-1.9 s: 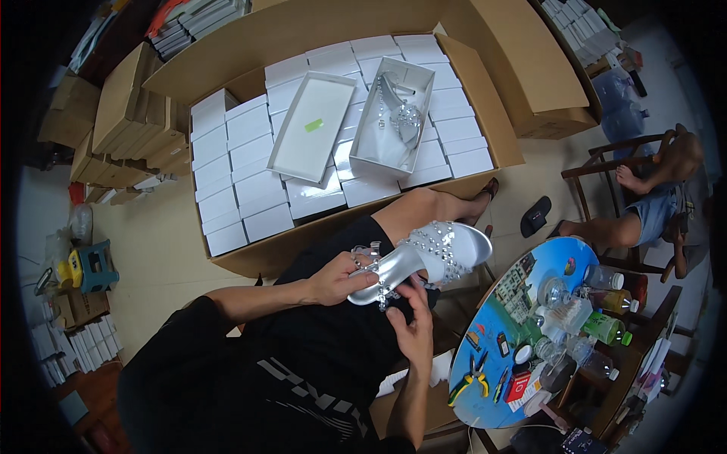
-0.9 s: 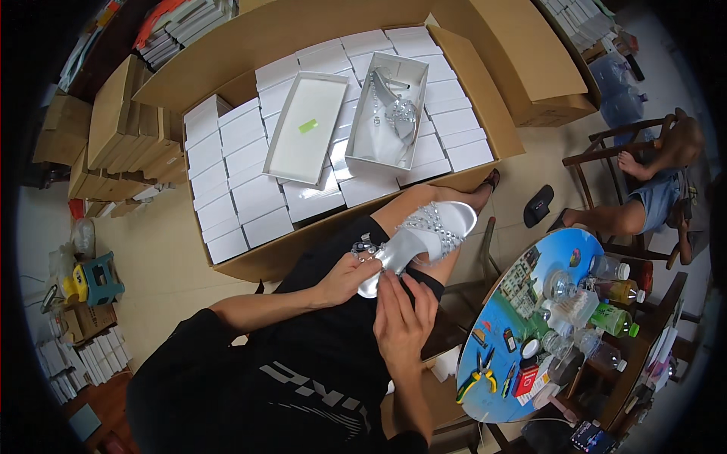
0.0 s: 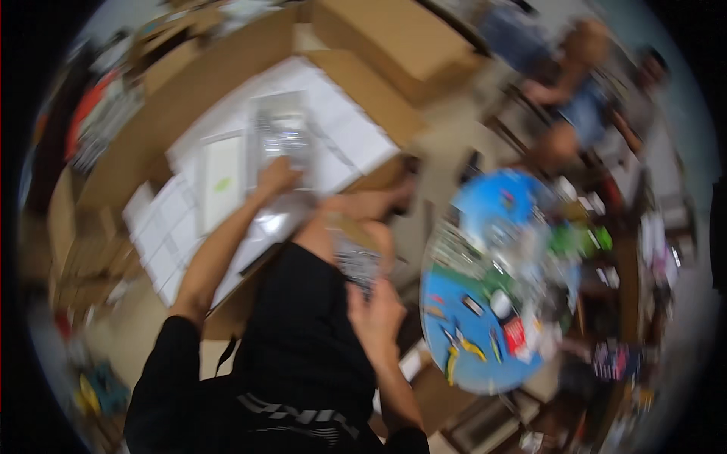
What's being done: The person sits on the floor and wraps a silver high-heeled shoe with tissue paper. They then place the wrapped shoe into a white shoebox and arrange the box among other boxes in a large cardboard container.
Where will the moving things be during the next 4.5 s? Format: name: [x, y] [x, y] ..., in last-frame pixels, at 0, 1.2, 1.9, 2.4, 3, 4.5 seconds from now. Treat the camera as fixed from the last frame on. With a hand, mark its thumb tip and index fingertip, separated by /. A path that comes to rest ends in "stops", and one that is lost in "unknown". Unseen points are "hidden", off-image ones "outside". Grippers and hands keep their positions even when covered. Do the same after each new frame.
silver studded high-heeled sandal: [357, 259] [360, 299] [360, 309] [358, 328] [349, 330] [327, 341]
white translucent tissue bag: [282, 165] [349, 203] [309, 198] [343, 221] [344, 174] [352, 264]
left hand: [297, 173]/[286, 171] [316, 256]/[325, 244] [288, 212]/[287, 206] [335, 240]/[341, 232] [348, 243]/[358, 237] [290, 319]/[308, 312]
right hand: [347, 285]/[365, 273] [351, 343]/[357, 324] [361, 347]/[373, 326] [356, 371]/[362, 345] [353, 378]/[353, 349] [328, 334]/[326, 314]

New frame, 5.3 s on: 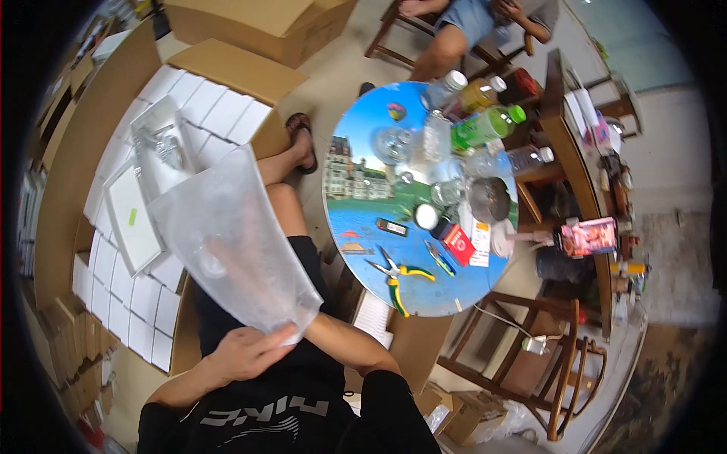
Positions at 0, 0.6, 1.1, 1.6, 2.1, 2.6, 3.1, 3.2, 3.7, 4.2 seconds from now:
silver studded high-heeled sandal: [162, 145] [162, 145] [162, 145] [162, 155] [130, 164] [181, 253] [257, 309] [256, 305] [266, 313] [257, 290]
white translucent tissue bag: [236, 244] [192, 263] [138, 238] [131, 235] stops
left hand: [274, 347]/[279, 344] [166, 269]/[180, 251] [121, 239]/[121, 236] [159, 140]/[158, 149] [110, 160]/[120, 152] [156, 255]/[182, 235] [239, 329]/[219, 320] [246, 323]/[224, 313] [251, 332]/[233, 320] [256, 327]/[252, 316]
right hand: [226, 241]/[234, 216] [192, 294]/[184, 264] [279, 265]/[290, 230] [281, 314]/[279, 283] [536, 273]/[554, 267] [505, 276]/[523, 262] [271, 258]/[259, 241] [281, 274]/[271, 256] [297, 288]/[291, 270] [269, 323]/[262, 320]

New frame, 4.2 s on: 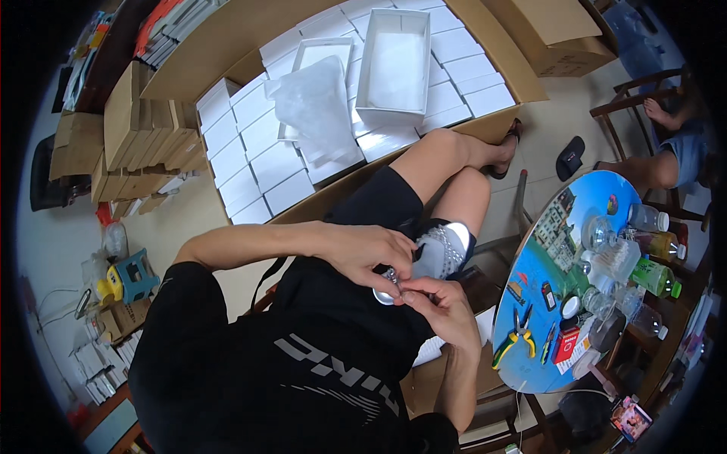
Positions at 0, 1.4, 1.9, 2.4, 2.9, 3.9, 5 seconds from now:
silver studded high-heeled sandal: [425, 263] [400, 262] [400, 256] [414, 249] [423, 231] [442, 257] [410, 258]
left hand: [394, 292]/[397, 279] [354, 196]/[338, 205] [365, 226]/[372, 250] [404, 296]/[385, 270] [384, 304]/[384, 263] [434, 261]/[425, 284] [421, 225]/[421, 255]
right hand: [404, 294]/[398, 286] [422, 295]/[415, 288] [432, 294]/[428, 270] [469, 262]/[470, 250] [430, 275]/[426, 280] [446, 286]/[466, 245] [453, 230]/[438, 235]

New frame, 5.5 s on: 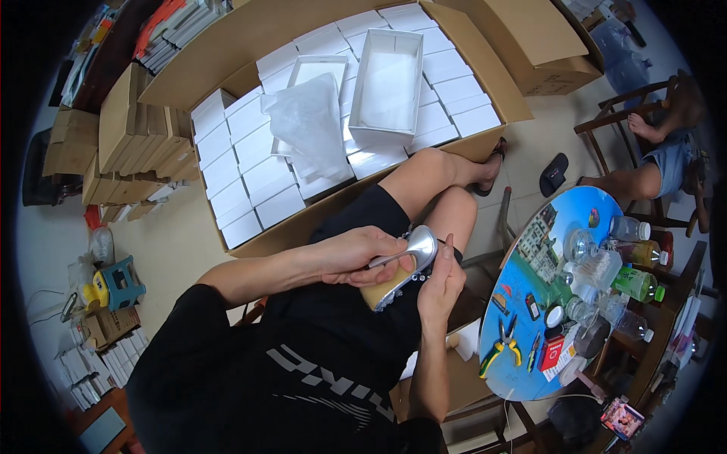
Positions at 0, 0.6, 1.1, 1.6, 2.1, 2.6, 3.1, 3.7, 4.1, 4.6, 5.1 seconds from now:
silver studded high-heeled sandal: [399, 270] [399, 267] [417, 274] [406, 268] [411, 261] [418, 263] [418, 263] [424, 259] [429, 254] [394, 271] [388, 258]
left hand: [404, 241]/[407, 269] [404, 240]/[405, 245] [416, 277]/[399, 275] [410, 254]/[409, 268] [410, 254]/[412, 267] [418, 259]/[413, 269] [418, 257]/[418, 267] [415, 268]/[419, 263] [418, 258]/[429, 250] [402, 267]/[399, 275] [394, 247]/[403, 250]
right hand: [450, 246]/[429, 239] [452, 238]/[433, 260] [442, 246]/[439, 248] [483, 238]/[462, 224] [448, 237]/[472, 225] [446, 238]/[472, 226] [447, 239]/[472, 225] [445, 240]/[471, 226] [490, 250]/[483, 231] [453, 229]/[444, 229] [447, 231]/[472, 219]

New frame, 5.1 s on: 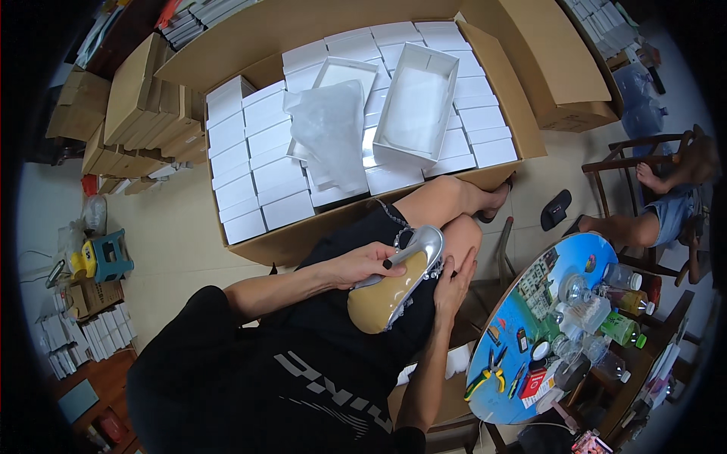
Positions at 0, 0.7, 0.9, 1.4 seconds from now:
right hand: [451, 257]/[476, 248] [452, 256]/[476, 247] [458, 259]/[475, 250] [455, 302]/[456, 296]

